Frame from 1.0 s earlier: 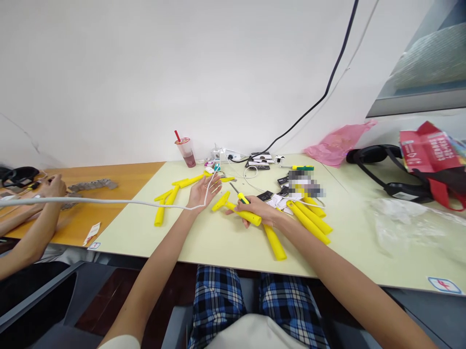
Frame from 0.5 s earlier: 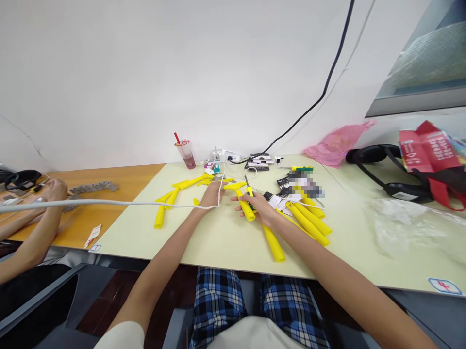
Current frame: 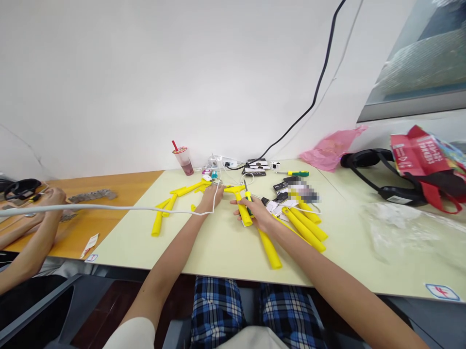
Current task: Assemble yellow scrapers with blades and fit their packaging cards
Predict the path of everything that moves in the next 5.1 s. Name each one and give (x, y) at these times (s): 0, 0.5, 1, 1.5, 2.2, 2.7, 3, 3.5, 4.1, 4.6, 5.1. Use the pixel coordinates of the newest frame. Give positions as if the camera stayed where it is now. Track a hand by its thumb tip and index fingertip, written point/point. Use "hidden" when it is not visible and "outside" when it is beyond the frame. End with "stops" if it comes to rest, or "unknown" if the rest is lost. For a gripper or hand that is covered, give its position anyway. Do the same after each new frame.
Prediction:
yellow scraper: (242, 205) (240, 206) (239, 211) (242, 210) (244, 212) (246, 214) (247, 216) (249, 212) (249, 212) (248, 215) (246, 218)
yellow and green screwdriver: (248, 196) (247, 197) (244, 200) (246, 198) (247, 198) (251, 196) (253, 195) (257, 194) (257, 194) (255, 195) (252, 198)
yellow blade clamp plate: (219, 182) (213, 176) (227, 189) (236, 187) (236, 191) (236, 192) (237, 193) (241, 190) (241, 191) (238, 193) (235, 196)
left hand: (220, 192)/(226, 188) (219, 179)/(214, 173) (225, 184)/(223, 186) (231, 187)/(231, 186) (231, 189)/(234, 190) (233, 189)/(233, 188) (228, 185)/(232, 185) (218, 188)/(219, 185) (232, 189)/(228, 186) (228, 183)/(227, 184) (224, 185)/(222, 188)
right hand: (236, 202)/(239, 200) (235, 203)/(238, 202) (231, 206)/(236, 206) (232, 202)/(238, 201) (232, 198)/(239, 198) (235, 194)/(245, 199) (235, 194)/(248, 198) (239, 192)/(252, 197) (240, 191)/(252, 197) (236, 195)/(249, 199) (233, 198)/(247, 201)

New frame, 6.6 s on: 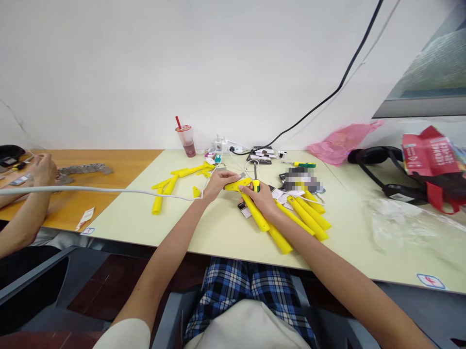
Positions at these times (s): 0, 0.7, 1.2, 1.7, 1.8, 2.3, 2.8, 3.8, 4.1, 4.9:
yellow and green screwdriver: (256, 184) (256, 185) (265, 181) (260, 183) stops
yellow blade clamp plate: (238, 183) (240, 184) (249, 176) hidden hidden hidden hidden hidden hidden hidden
left hand: (242, 177)/(239, 178) (245, 179)/(245, 181) (239, 172)/(242, 175) (238, 172)/(240, 175) (239, 172)/(241, 175) (239, 173)/(241, 168) stops
right hand: (237, 187)/(250, 188) (237, 188)/(251, 188) (245, 179)/(258, 184) (245, 176)/(249, 182) (246, 176)/(248, 182) (245, 177)/(247, 181) stops

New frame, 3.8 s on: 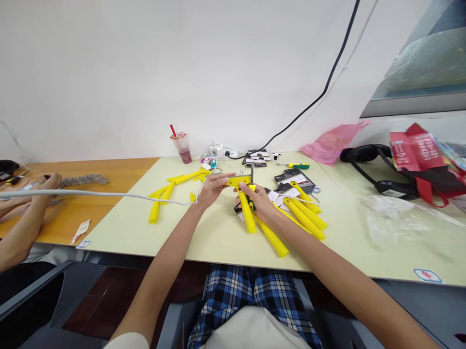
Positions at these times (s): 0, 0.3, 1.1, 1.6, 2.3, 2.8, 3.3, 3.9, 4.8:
left hand: (228, 179)/(234, 174) (231, 179)/(236, 173) (230, 181)/(236, 173) (231, 181)/(236, 175) (215, 187)/(215, 185) (219, 189)/(219, 189) (217, 187)/(216, 189) (222, 176)/(223, 180) (234, 185)/(232, 187)

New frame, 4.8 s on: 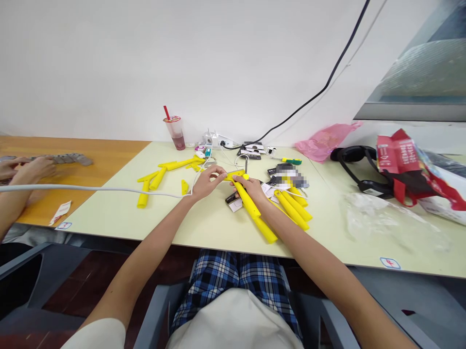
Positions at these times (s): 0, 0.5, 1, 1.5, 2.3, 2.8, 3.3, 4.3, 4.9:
yellow and green screwdriver: (245, 176) (246, 176) (247, 175) (247, 176) (247, 176) (245, 177) (245, 177) (242, 179) (237, 182)
left hand: (227, 174)/(225, 176) (226, 174)/(226, 173) (227, 178)/(231, 175) (229, 177)/(229, 174) (211, 168)/(213, 167) (205, 175)/(206, 176) (207, 174)/(206, 177) (221, 168)/(220, 170) (230, 177)/(228, 178)
right hand: (230, 176)/(234, 180) (232, 176)/(234, 180) (233, 175)/(234, 179) (232, 174)/(235, 178) (234, 175)/(234, 177) (233, 176)/(233, 179) (232, 176)/(233, 179) (227, 179)/(230, 183) (221, 185)/(225, 188)

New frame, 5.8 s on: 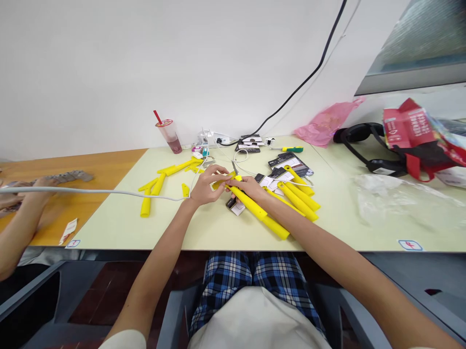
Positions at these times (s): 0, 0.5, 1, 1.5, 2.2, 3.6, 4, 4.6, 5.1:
left hand: (226, 182)/(233, 180) (230, 182)/(234, 175) (229, 181)/(232, 178) (230, 181)/(231, 179) (229, 182)/(233, 178) (224, 175)/(222, 179) stops

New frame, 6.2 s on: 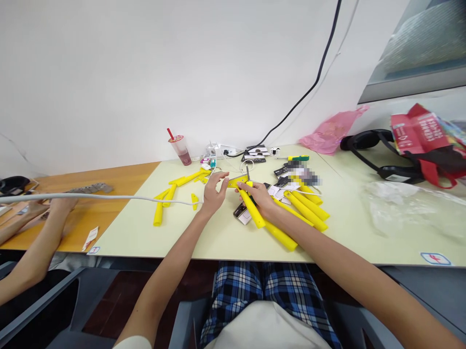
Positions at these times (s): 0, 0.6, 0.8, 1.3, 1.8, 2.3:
yellow scraper: (248, 203) (254, 194) (255, 191) (244, 188) (240, 189) (199, 178)
yellow and green screwdriver: (250, 183) (260, 176) (262, 174) (258, 176) (256, 177) (247, 172)
left hand: (229, 178)/(231, 173) (255, 184)/(253, 168) (259, 181)/(257, 167) (252, 172)/(247, 162) (250, 179)/(242, 174) (202, 166)/(197, 163)
right hand: (235, 183)/(238, 187) (249, 173)/(250, 179) (252, 172)/(250, 177) (246, 172)/(245, 172) (244, 173)/(244, 180) (240, 176)/(248, 173)

